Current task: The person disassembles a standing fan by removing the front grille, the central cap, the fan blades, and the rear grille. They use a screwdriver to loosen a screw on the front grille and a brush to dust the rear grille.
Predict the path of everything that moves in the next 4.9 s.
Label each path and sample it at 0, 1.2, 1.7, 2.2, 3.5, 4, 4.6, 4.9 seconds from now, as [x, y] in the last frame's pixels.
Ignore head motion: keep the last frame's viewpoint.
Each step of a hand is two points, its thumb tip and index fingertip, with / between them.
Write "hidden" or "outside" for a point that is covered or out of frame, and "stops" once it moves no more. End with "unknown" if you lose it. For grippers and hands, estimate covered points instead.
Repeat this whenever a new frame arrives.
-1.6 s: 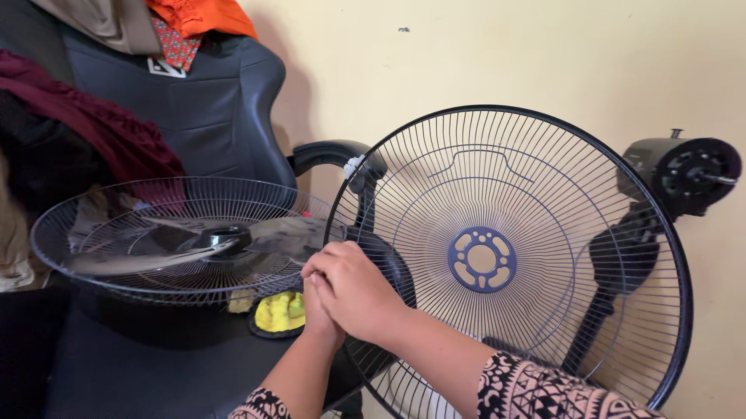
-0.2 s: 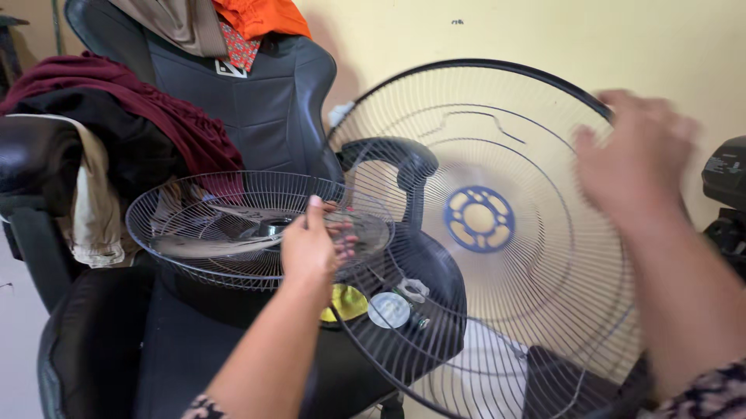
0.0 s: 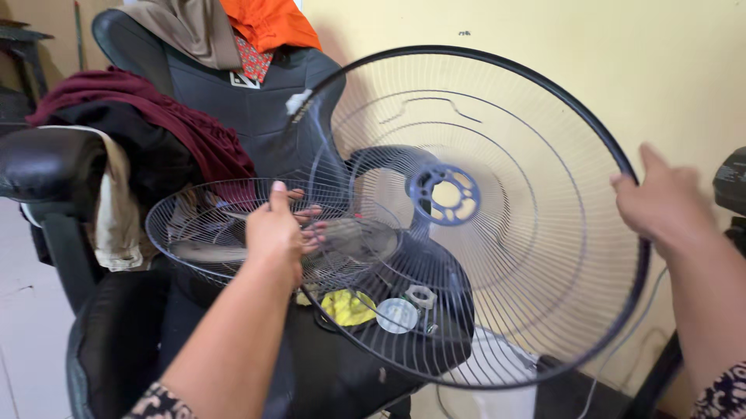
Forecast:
black-rimmed rear fan grille: [445, 198] [311, 214] [302, 222] [296, 226] stops
wooden-handled paintbrush: [305, 297] [305, 297] [305, 297] [305, 297] [305, 297] [308, 288] [300, 303] [320, 315]
left hand: [278, 189]/[299, 198] [189, 192]/[194, 191] [159, 193]/[178, 202] [227, 286]/[226, 281] [313, 282]/[289, 288] [311, 283]/[299, 289] [304, 291]/[298, 292] [330, 297]/[321, 311]
right hand: [612, 174]/[630, 149] [443, 189]/[426, 192] [445, 206]/[425, 208] [407, 254]/[400, 252] [359, 275]/[355, 279] [352, 269]/[348, 274] [350, 268]/[340, 275] [343, 276]/[330, 282]

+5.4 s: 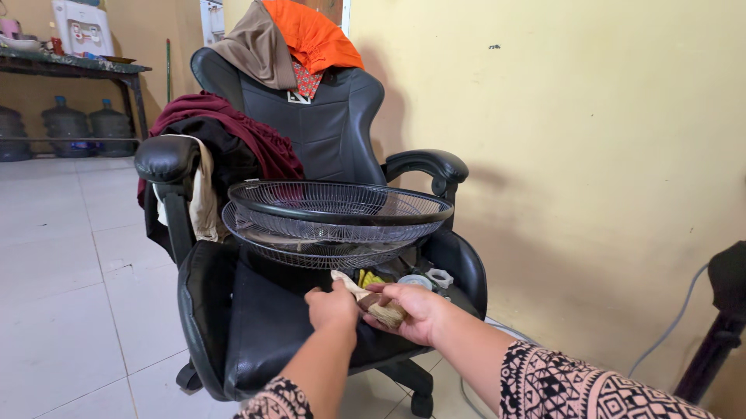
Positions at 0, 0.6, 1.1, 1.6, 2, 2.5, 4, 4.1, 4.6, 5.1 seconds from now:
black-rimmed rear fan grille: [340, 213] [340, 213] [340, 213] [340, 213] [340, 213] [340, 213] [338, 216] [338, 215] [386, 186] [498, 167]
wooden-handled paintbrush: [367, 300] [381, 286] [390, 289] [409, 275] [474, 257] [505, 236] [462, 211] [466, 209] [548, 188] [714, 191]
left hand: [336, 278]/[315, 290] [339, 288]/[334, 292] [378, 299]/[366, 305] [404, 276]/[410, 283] [470, 258]/[472, 261] [461, 199]/[454, 198] [224, 189]/[226, 197] [221, 190]/[224, 198] [245, 174]/[252, 178] [337, 166]/[338, 166]
right hand: [379, 299]/[368, 289] [405, 275]/[401, 282] [395, 295]/[386, 292] [415, 284]/[404, 286] [482, 263]/[468, 268] [508, 235]/[494, 244] [437, 222]/[442, 219] [441, 223]/[446, 218] [511, 201]/[515, 199] [650, 200]/[665, 193]

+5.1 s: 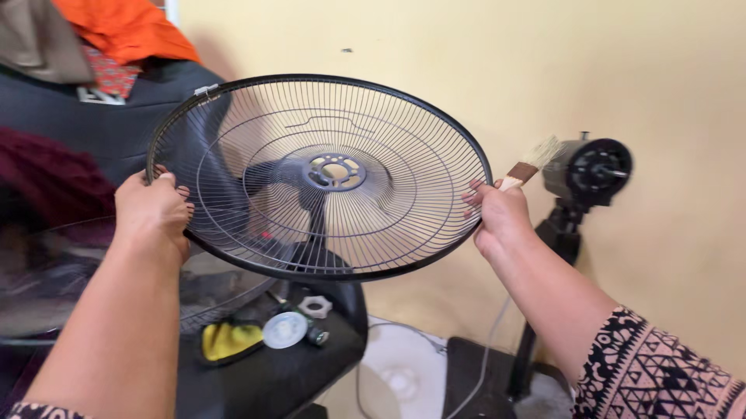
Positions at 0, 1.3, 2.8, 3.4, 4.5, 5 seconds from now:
black-rimmed rear fan grille: [331, 173] [644, 196] [586, 239] [586, 236] [589, 239] [582, 242]
wooden-handled paintbrush: [516, 178] outside [631, 229] [601, 245] [632, 220] [637, 202]
left hand: [167, 175]/[170, 175] [436, 209]/[447, 213] [434, 242]/[444, 243] [433, 242]/[443, 243] [436, 245]/[443, 246] [436, 248]/[441, 252]
right hand: [476, 189]/[486, 181] outside [640, 245]/[636, 233] [610, 262]/[609, 249] [633, 224]/[641, 220] [639, 210]/[635, 198]

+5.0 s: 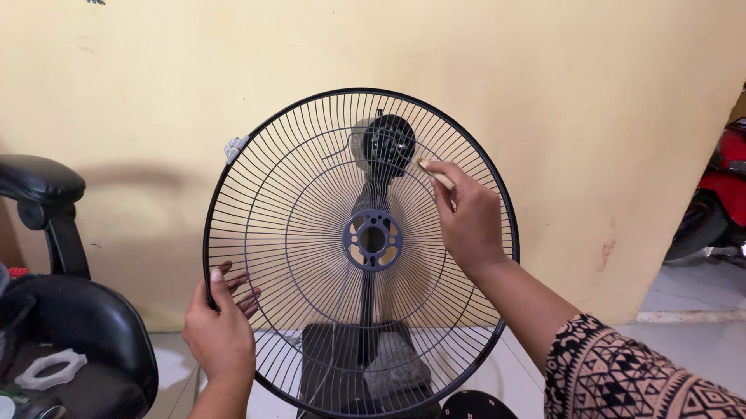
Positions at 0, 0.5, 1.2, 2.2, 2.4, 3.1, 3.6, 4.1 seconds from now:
black-rimmed rear fan grille: [371, 242] [376, 246] [381, 246] [386, 243] [387, 246] [393, 243] stops
wooden-handled paintbrush: [431, 171] [420, 235] [428, 197] [421, 191] [413, 208] [432, 155] [450, 130] [426, 190]
left hand: [214, 270]/[232, 267] [216, 273]/[234, 267] [217, 272]/[235, 266] [221, 263]/[239, 258] stops
right hand: [433, 180]/[429, 166] [423, 251]/[416, 230] [442, 208]/[432, 198] [429, 207]/[419, 190] [424, 224]/[415, 206] [443, 176]/[434, 158] [466, 141]/[464, 133] [435, 196]/[431, 190]

